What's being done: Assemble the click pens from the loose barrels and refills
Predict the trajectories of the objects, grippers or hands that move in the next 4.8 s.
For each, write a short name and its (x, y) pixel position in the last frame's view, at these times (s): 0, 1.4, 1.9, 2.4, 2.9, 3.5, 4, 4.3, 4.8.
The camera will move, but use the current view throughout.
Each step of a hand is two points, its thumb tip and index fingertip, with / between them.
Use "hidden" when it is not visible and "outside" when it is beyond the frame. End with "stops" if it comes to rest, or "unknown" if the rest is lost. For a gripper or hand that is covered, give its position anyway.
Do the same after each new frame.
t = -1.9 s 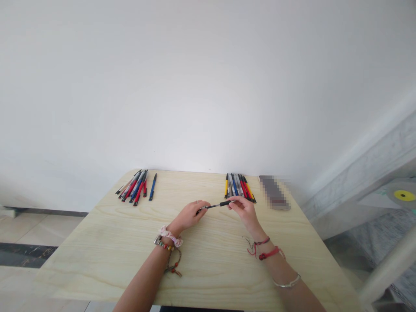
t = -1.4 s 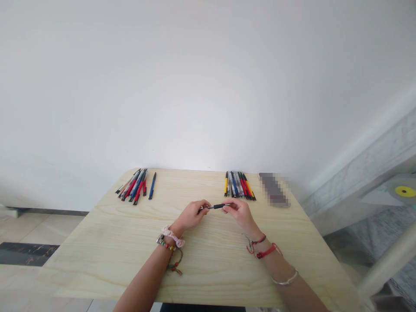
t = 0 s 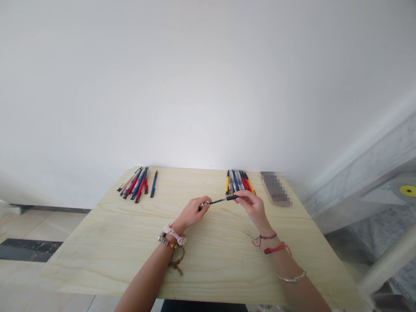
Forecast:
black click pen: (214, 202) (215, 207) (215, 209) (214, 206) (216, 208) (209, 210) (211, 208) stops
right hand: (237, 198)/(236, 194) (226, 203)/(227, 207) (223, 205)/(224, 212) (225, 206)/(224, 202) (225, 206)/(229, 214) (223, 203)/(224, 202) (211, 235)/(208, 219) (211, 225)/(208, 218) (210, 231)/(210, 223)

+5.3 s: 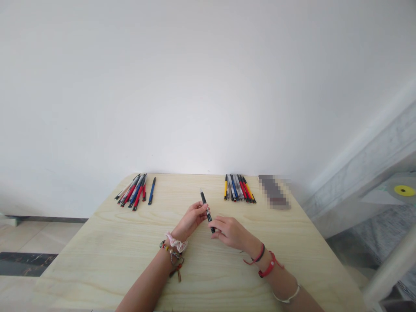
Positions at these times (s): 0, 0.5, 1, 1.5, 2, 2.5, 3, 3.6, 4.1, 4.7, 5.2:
black click pen: (208, 212) (207, 207) (240, 187) (238, 184) (241, 187) (241, 187) (241, 187) (241, 187) hidden hidden hidden
blue pen barrel: (151, 194) (151, 194) (151, 194) (151, 186) (179, 186) (213, 206) (215, 214) (213, 219) (208, 211) stops
black pen grip tip: (154, 181) (154, 181) (154, 181) (152, 180) (188, 176) (225, 202) (228, 209) (225, 211) (221, 207) stops
left hand: (209, 205)/(207, 206) (208, 203)/(206, 206) (185, 194)/(185, 191) (155, 192)/(154, 192) (175, 190)/(177, 186) (207, 208)/(212, 203) (210, 216)/(215, 219) (210, 223)/(212, 227) (204, 211)/(209, 210) stops
right hand: (210, 235)/(209, 229) (211, 228)/(210, 225) (241, 196)/(240, 189) (235, 195)/(237, 191) (220, 205)/(219, 209) (229, 197)/(233, 212) (231, 199)/(237, 215) (228, 206)/(231, 218) (226, 204)/(226, 211) (225, 208)/(226, 207) (225, 208)/(225, 204)

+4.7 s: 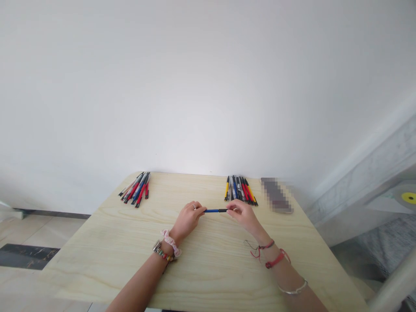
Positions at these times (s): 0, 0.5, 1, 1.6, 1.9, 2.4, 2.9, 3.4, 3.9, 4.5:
blue pen barrel: (210, 211) (210, 211) (211, 211) (208, 209) (204, 205) (200, 198) (198, 198) (196, 197) (191, 196) (200, 200)
black pen grip tip: (223, 211) (225, 209) (224, 209) (230, 201) (235, 198) (226, 203) (228, 201) (227, 202) (224, 206) (223, 208)
thin ink refill: hidden hidden hidden (220, 205) (222, 199) (214, 207) (213, 204) (212, 205) (206, 198) (212, 209)
left hand: (204, 210)/(208, 209) (204, 212)/(208, 211) (204, 212)/(208, 211) (203, 211)/(207, 210) (197, 208)/(201, 206) (204, 208)/(207, 205) (201, 206)/(202, 208) (201, 207)/(200, 204) (195, 201)/(196, 204) (202, 208)/(203, 212)
right hand: (227, 209)/(227, 208) (227, 209)/(227, 205) (229, 205)/(227, 210) (235, 201)/(233, 199) (241, 195)/(241, 195) (232, 201)/(231, 200) (234, 199)/(233, 199) (233, 200)/(232, 199) (230, 209)/(227, 208) (224, 209)/(223, 207)

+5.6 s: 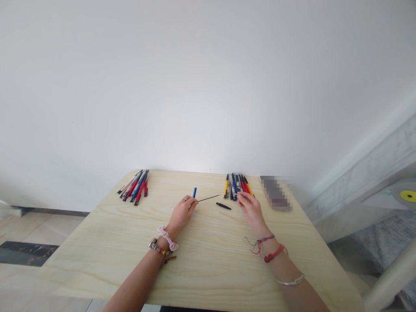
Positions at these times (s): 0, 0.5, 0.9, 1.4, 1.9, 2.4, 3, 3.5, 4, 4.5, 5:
blue pen barrel: (194, 194) (198, 195) (199, 196) (200, 197) (201, 200) (206, 201) stops
thin ink refill: (208, 198) (211, 202) (211, 203) (211, 205) (212, 208) (213, 206) (211, 209) (213, 216) stops
left hand: (196, 201)/(199, 204) (199, 203)/(201, 206) (200, 204)/(202, 207) (201, 205)/(203, 208) (202, 208)/(203, 210) (203, 207)/(204, 208) (200, 210)/(202, 210) (202, 218)/(204, 214) (190, 198)/(191, 201) (206, 218)/(205, 217) (206, 216)/(207, 215)
right hand: (238, 195)/(238, 193) (231, 200)/(230, 199) (229, 202)/(228, 201) (227, 204)/(225, 203) (225, 206)/(223, 205) (225, 204)/(224, 204) (233, 197)/(233, 197) (227, 205)/(226, 205) (228, 208)/(224, 211) (231, 213)/(229, 217) (230, 206)/(227, 205)

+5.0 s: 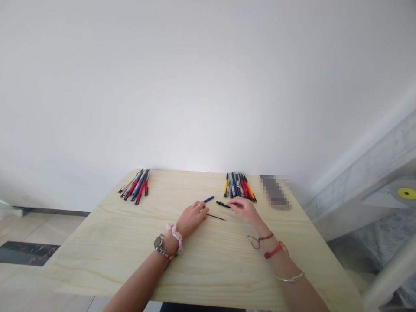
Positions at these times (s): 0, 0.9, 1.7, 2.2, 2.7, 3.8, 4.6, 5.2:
blue pen barrel: (207, 200) (207, 200) (207, 200) (207, 200) (207, 200) (207, 200) (207, 200) (198, 197)
black pen grip tip: (223, 205) (223, 205) (223, 205) (223, 205) (224, 205) (224, 202) (221, 201) (229, 197)
thin ink refill: (214, 217) (213, 205) (214, 205) (214, 209) (203, 202) (210, 202) (210, 197) (219, 194)
left hand: (206, 214)/(207, 213) (203, 206)/(207, 206) (204, 206)/(208, 205) (208, 210)/(211, 209) (199, 202)/(202, 202) (198, 202)/(203, 203) (200, 202)/(195, 187) (190, 199)/(191, 198)
right hand: (230, 205)/(227, 204) (229, 203)/(227, 203) (228, 203)/(226, 202) (222, 208)/(220, 205) (228, 207)/(227, 207) (230, 203)/(227, 203) (225, 204)/(224, 202) (235, 199)/(234, 197)

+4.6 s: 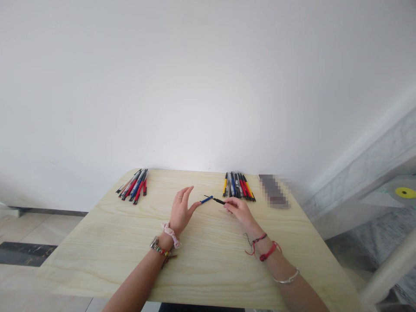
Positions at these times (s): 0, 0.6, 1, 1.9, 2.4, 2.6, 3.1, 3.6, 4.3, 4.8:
blue pen barrel: (205, 200) (197, 196) (197, 196) (204, 201) (204, 202) (205, 202) (206, 205) (207, 203) (208, 204) (209, 207)
black pen grip tip: (220, 201) (228, 197) (227, 198) (223, 201) (224, 201) (223, 201) (223, 204) (224, 202) (224, 202) (223, 206)
thin ink refill: (209, 197) (218, 193) (216, 195) hidden hidden hidden hidden hidden hidden hidden
left hand: (199, 201)/(194, 187) (189, 198)/(190, 197) (188, 197)/(189, 195) (195, 200)/(197, 201) (198, 203)/(199, 201) (198, 202)/(200, 202) (198, 204)/(201, 204) (199, 203)/(201, 203) (200, 204)/(201, 205) (201, 207)/(203, 208)
right hand: (224, 203)/(223, 202) (234, 198)/(233, 196) (234, 199)/(233, 198) (229, 202)/(227, 200) (230, 201)/(228, 200) (229, 201)/(227, 200) (228, 203)/(227, 204) (225, 206)/(224, 199) (225, 206)/(223, 203) (227, 203)/(228, 209)

